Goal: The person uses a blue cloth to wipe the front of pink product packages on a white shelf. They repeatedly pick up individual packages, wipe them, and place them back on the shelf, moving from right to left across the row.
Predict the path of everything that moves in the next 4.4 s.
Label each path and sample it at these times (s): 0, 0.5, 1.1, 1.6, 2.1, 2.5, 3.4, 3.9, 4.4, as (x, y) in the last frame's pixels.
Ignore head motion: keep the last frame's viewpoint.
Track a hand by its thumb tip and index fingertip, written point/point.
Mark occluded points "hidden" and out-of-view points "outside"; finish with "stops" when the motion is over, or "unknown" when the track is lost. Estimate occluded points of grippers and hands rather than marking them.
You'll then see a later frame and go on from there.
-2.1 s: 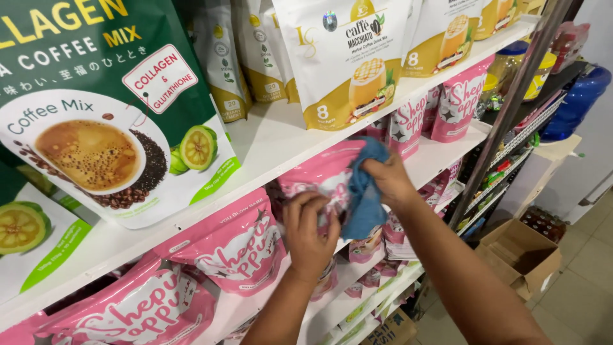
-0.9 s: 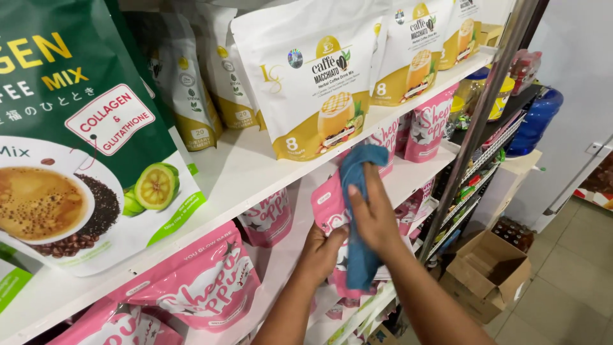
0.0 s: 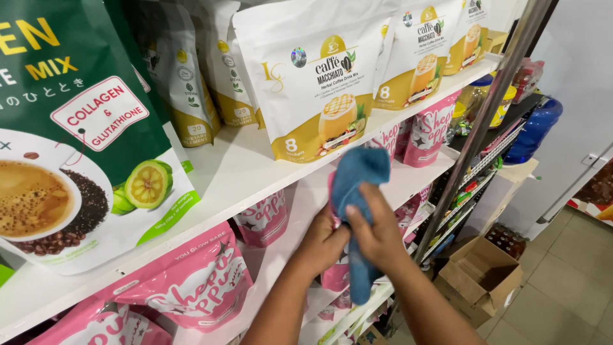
blue cloth: (358, 206) (390, 203) (377, 183) (402, 205) (406, 205) (385, 268) (388, 279) (381, 276) (380, 282)
pink Shepu Appu juice pouch: (335, 230) (345, 223) (338, 174) (359, 170) (375, 161) (372, 147) (383, 149) (357, 163) (347, 160)
left hand: (350, 225)/(358, 199) (351, 228)/(352, 205) (354, 213)/(343, 186) (362, 208)/(355, 184) (377, 196)/(367, 168) (383, 189)/(371, 168) (393, 189)/(381, 168) (379, 199)/(366, 177) (372, 195)/(359, 174)
right hand: (351, 212)/(360, 187) (402, 161)/(410, 145) (375, 195)/(394, 171) (407, 164)/(424, 147) (417, 176)/(428, 159) (407, 214)/(386, 205) (378, 226)/(369, 211) (392, 210)/(382, 197) (379, 234)/(364, 213)

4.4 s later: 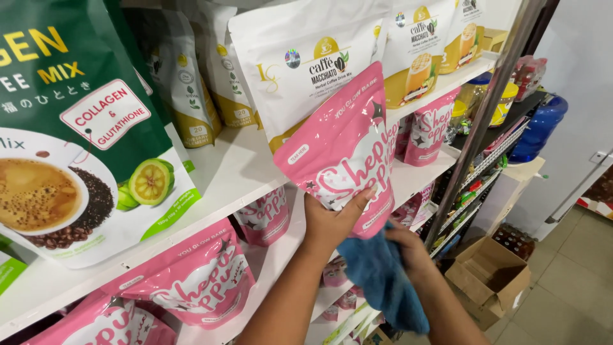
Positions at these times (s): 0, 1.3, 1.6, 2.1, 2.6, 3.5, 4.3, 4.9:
blue cloth: (381, 278) (417, 236) (431, 240) (434, 210) (390, 225) (410, 256) (401, 263) (413, 240)
pink Shepu Appu juice pouch: (347, 158) (380, 200) (414, 186) (395, 222) (360, 215) (380, 202) (375, 177) (416, 159)
left hand: (371, 192)/(358, 171) (352, 192)/(349, 176) (397, 193)/(369, 155) (398, 199)/(398, 162) (356, 174)/(378, 179) (379, 190)/(362, 153) (367, 153)/(352, 172) (413, 190)/(380, 155)
right hand: (380, 231)/(365, 210) (403, 194)/(409, 177) (431, 205)/(460, 187) (427, 161)/(420, 144) (393, 212)/(388, 197) (412, 194)/(396, 182) (418, 224)/(400, 217) (437, 206)/(437, 202)

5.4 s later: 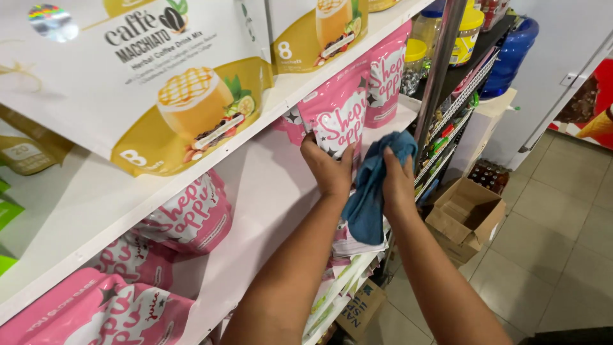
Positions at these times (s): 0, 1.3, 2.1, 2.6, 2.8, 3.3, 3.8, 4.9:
blue cloth: (374, 190) (332, 195) (271, 180) (273, 181) (278, 195) (274, 213) (248, 221) (238, 244)
pink Shepu Appu juice pouch: (190, 213) (190, 213) (190, 213) (185, 215) (179, 213) (190, 205) (206, 207) (239, 285)
left hand: (353, 146)/(315, 133) (285, 199)/(268, 186) (241, 222)/(224, 214) (227, 221)/(181, 226) (218, 218)/(158, 231) (223, 214)/(146, 235) (236, 239)/(216, 219) (245, 291)/(211, 220)
right hand: (391, 150)/(392, 143) (333, 173)/(360, 149) (251, 172)/(248, 159) (248, 184)/(252, 164) (253, 211)/(252, 181) (275, 187)/(271, 170) (229, 234)/(223, 208) (220, 245)/(221, 210)

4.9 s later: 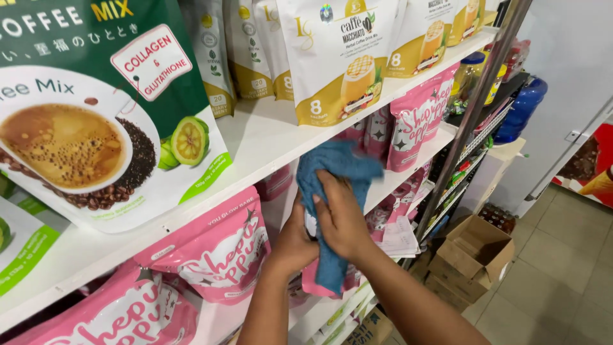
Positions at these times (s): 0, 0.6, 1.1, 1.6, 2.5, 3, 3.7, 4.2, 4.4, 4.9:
blue cloth: (333, 196) (380, 192) (352, 205) (370, 211) (396, 213) (394, 250) (410, 206) (359, 191) (367, 204) (380, 215)
pink Shepu Appu juice pouch: (321, 235) (344, 225) (324, 192) (319, 190) (337, 186) (335, 184) (332, 197) (324, 199) stops
left hand: (324, 241)/(302, 182) (346, 250)/(330, 195) (338, 219)/(313, 179) (347, 201)/(325, 185) (344, 179)/(322, 167) (336, 173)/(309, 162) (333, 192)/(298, 178) (334, 197)/(311, 183) (322, 197)/(300, 186) (314, 189)/(285, 185)
right hand: (319, 195)/(324, 169) (381, 159)/(380, 148) (343, 214)/(356, 191) (367, 216)/(378, 197) (397, 181)/(399, 175) (379, 226)/(371, 210) (409, 192)/(406, 180) (348, 168)/(356, 143) (359, 169)/(351, 166) (356, 199)/(362, 188)

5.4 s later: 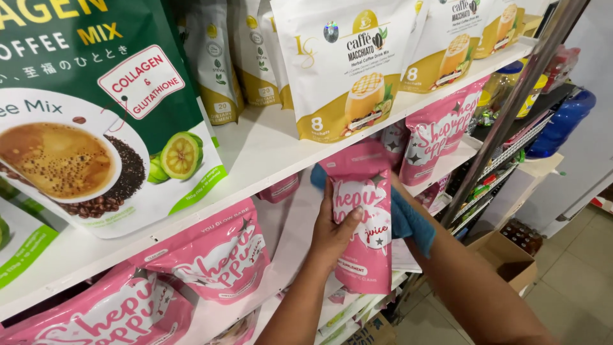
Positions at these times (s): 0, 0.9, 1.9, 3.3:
blue cloth: (404, 216) (400, 232) (384, 205) (367, 188)
pink Shepu Appu juice pouch: (362, 216) (350, 207) (343, 170) (317, 133)
left hand: (359, 208)/(331, 178) (353, 196)/(316, 165) (348, 185)/(306, 150) (320, 140)/(287, 127)
right hand: (366, 168)/(352, 173) (383, 182)/(367, 187) (371, 186)/(373, 180) (348, 174)/(354, 160)

